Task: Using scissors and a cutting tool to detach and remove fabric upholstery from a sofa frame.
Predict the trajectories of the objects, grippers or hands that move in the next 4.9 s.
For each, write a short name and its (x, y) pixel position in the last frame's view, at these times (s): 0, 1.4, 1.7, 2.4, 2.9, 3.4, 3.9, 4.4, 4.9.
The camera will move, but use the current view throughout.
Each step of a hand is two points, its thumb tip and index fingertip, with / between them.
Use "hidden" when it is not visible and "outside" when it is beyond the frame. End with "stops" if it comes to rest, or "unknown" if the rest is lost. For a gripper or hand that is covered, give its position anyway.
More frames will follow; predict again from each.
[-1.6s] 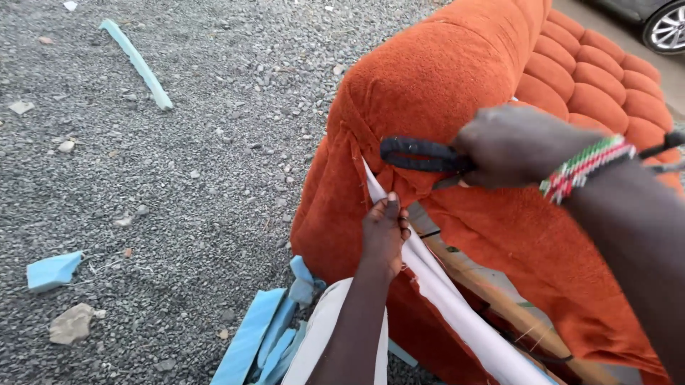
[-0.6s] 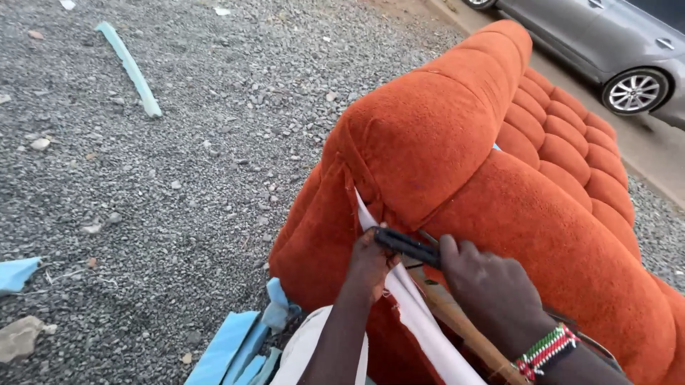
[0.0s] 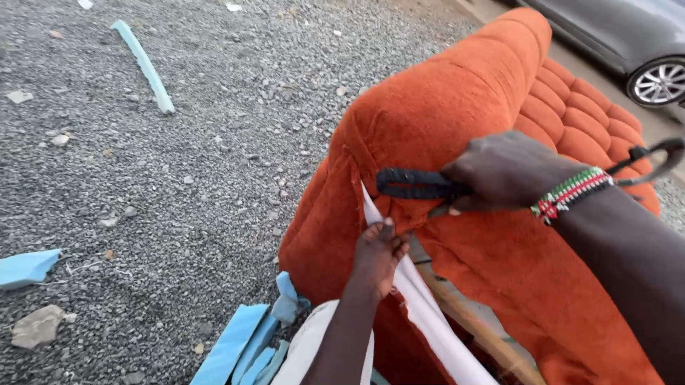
large scissors with black wrapped handle: (460, 189) (457, 203) (478, 176) (538, 222) (536, 223) (529, 217) (525, 216) (536, 213) (532, 216)
orange upholstery fabric flap: (398, 217) (401, 215) (404, 213) (401, 217) (393, 216) (388, 219) (413, 200) (417, 173) (365, 185)
left hand: (391, 220)/(389, 234) (397, 210)/(390, 204) (401, 213)/(396, 222) (381, 206)/(401, 225) (384, 196)/(393, 208) (377, 201)/(374, 220) (427, 203)/(416, 186) (418, 177)/(392, 160) (342, 196)/(330, 188)
right hand: (452, 210)/(459, 185) (431, 226)/(468, 197) (440, 217)/(466, 168) (494, 227)/(534, 224) (491, 225)/(531, 219) (488, 218)/(526, 217) (487, 214)/(529, 219) (491, 209)/(536, 227) (492, 209)/(533, 226)

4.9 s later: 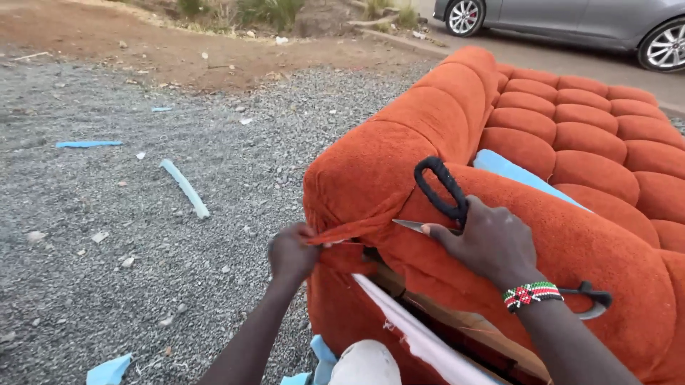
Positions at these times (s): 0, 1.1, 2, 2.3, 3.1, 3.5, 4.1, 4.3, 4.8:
large scissors with black wrapped handle: (462, 219) (462, 211) (460, 216) (458, 221) (457, 220) (454, 180) (468, 220) (468, 222) (390, 276)
orange upholstery fabric flap: (345, 232) (363, 238) (356, 245) (359, 252) (360, 240) (369, 220) (389, 284) (351, 259) (363, 259)
left hand: (327, 246)/(316, 242) (357, 227)/(360, 239) (362, 232)/(368, 223) (357, 254)/(369, 245) (354, 234)/(357, 234) (370, 246)/(371, 228) (391, 331)/(389, 325) (345, 287)/(353, 295) (405, 308)/(405, 287)
right hand: (424, 223)/(471, 227) (428, 213)/(468, 222) (425, 217)/(470, 221) (422, 222)/(466, 217) (425, 224)/(467, 221) (430, 202)/(471, 195) (432, 221)/(471, 223) (435, 223)/(471, 222) (425, 271)/(393, 307)

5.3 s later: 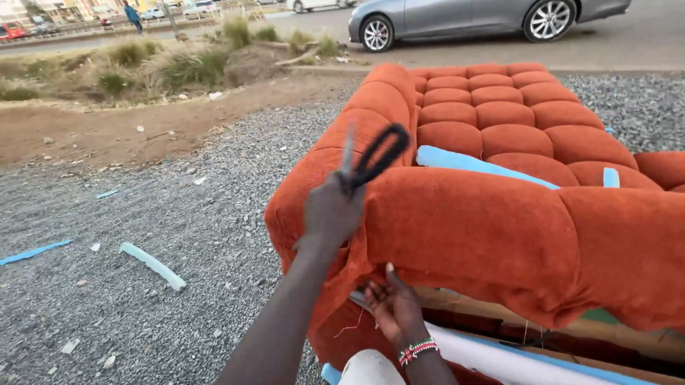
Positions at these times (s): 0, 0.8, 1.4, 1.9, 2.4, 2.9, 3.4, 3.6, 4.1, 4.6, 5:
large scissors with black wrapped handle: (351, 182) (366, 194) (369, 195) (369, 194) (370, 198) (371, 196) (416, 279) (457, 347) (466, 322) (469, 311) (465, 303)
orange upholstery fabric flap: (342, 278) (358, 293) (363, 285) (363, 283) (353, 290) stops
left hand: (361, 190)/(347, 192) (397, 206)/(363, 196) (398, 206)/(362, 202) (398, 205)/(362, 198) (398, 205)/(363, 201) (400, 205)/(362, 199) (437, 271)/(412, 278) (430, 304)/(427, 301) (401, 280)/(385, 279) (409, 287)/(391, 281) (408, 288)/(409, 304)
right hand: (389, 267)/(385, 271) (388, 284)/(382, 292) (409, 271)/(397, 258) (405, 283)/(416, 311) (421, 270)/(411, 271) (412, 279)/(423, 306) (440, 328)/(414, 300) (453, 348)/(441, 316) (451, 320)/(462, 310) (448, 309)/(452, 315) (458, 302)/(469, 312)

